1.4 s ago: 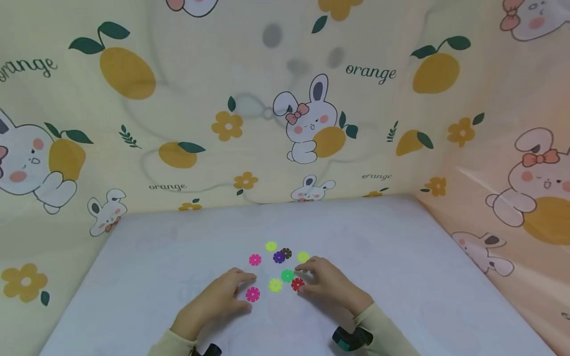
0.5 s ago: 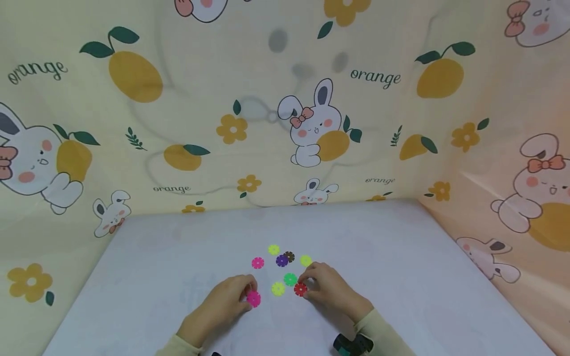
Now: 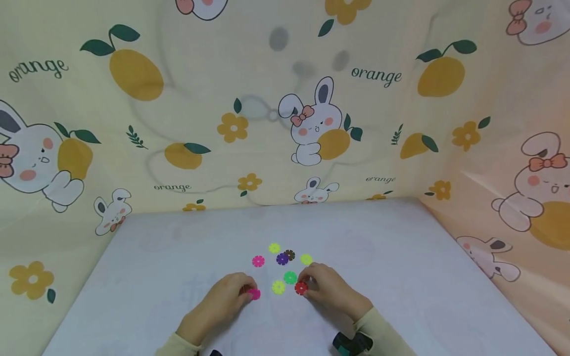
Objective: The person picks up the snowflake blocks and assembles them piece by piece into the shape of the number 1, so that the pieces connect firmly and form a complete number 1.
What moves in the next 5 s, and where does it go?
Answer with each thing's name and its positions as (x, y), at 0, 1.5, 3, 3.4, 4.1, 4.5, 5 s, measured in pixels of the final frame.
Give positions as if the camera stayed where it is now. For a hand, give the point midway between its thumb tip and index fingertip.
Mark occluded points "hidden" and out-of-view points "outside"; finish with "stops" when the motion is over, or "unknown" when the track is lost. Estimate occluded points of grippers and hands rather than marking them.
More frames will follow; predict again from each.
magenta snowflake block: (254, 294) (258, 271) (265, 277) (267, 278) (260, 274) (257, 279) (249, 268)
red snowflake block: (301, 288) (286, 265) (277, 277) (276, 279) (276, 273) (269, 278) (262, 267)
left hand: (260, 295) (265, 271) (273, 278) (274, 279) (272, 272) (277, 278) (270, 267)
right hand: (305, 288) (290, 261) (281, 273) (280, 274) (283, 270) (279, 275) (291, 261)

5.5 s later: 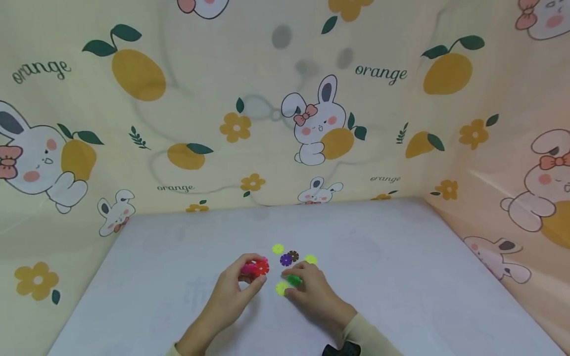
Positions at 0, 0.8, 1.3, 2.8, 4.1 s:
magenta snowflake block: (249, 268) (246, 268) (252, 272) (255, 276) (258, 280)
red snowflake block: (262, 267) (258, 268) (263, 271) (267, 275) (270, 278)
neon yellow snowflake block: (281, 289) (286, 292) (287, 279) (281, 272) (280, 275)
left hand: (272, 268) (268, 266) (273, 269) (277, 274) (280, 276)
right hand: (287, 283) (292, 288) (291, 273) stops

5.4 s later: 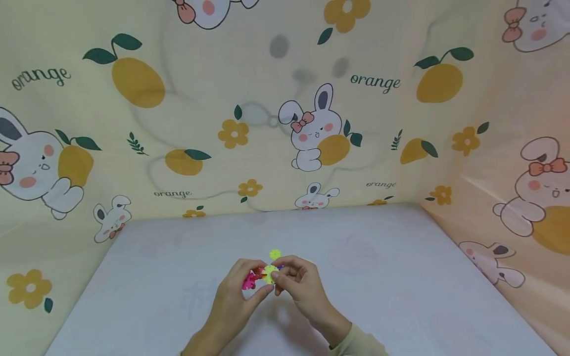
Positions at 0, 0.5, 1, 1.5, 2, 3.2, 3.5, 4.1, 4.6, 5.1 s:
green snowflake block: hidden (291, 285) (291, 285) (291, 284) (291, 285) (285, 283) (283, 273) (279, 272) stops
right hand: (277, 269) (284, 262) (295, 262) (297, 282) (297, 285) (290, 278) (289, 270) (286, 269) stops

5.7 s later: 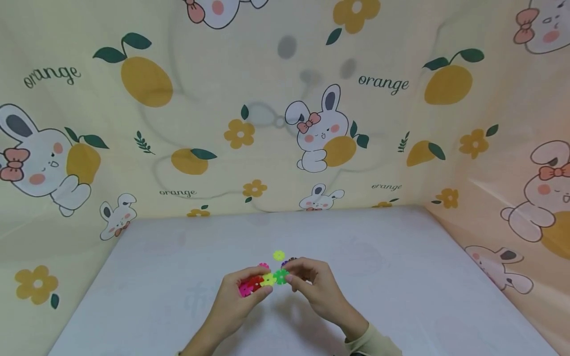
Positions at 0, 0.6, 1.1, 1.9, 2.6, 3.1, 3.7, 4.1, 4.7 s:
red snowflake block: (255, 284) (256, 285) (258, 288) (256, 286) (253, 294) (253, 295) (244, 288) stops
neon yellow snowflake block: (268, 280) (269, 282) (271, 285) (270, 284) (264, 289) (263, 291) (255, 283) stops
green snowflake block: (281, 277) (280, 279) (280, 281) (281, 280) (274, 285) (273, 287) (266, 278) stops
right hand: (288, 274) (288, 277) (286, 280) (286, 274) (282, 280) (280, 282) (305, 254) (311, 253) (313, 264)

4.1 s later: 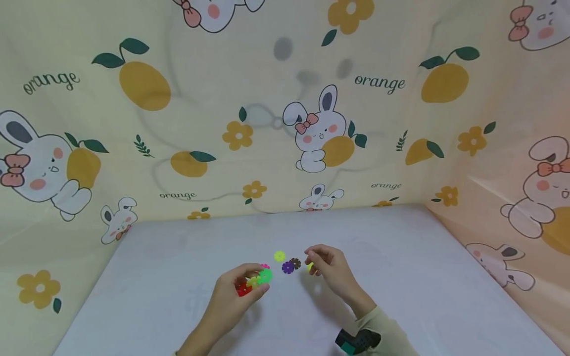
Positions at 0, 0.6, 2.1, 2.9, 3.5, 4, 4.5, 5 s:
neon yellow snowflake block: (312, 267) (312, 267) (309, 271) (299, 266) (286, 267) (281, 270) (279, 272) (278, 274)
right hand: (311, 253) (314, 264) (315, 269) (304, 264) (290, 265) (286, 270) stops

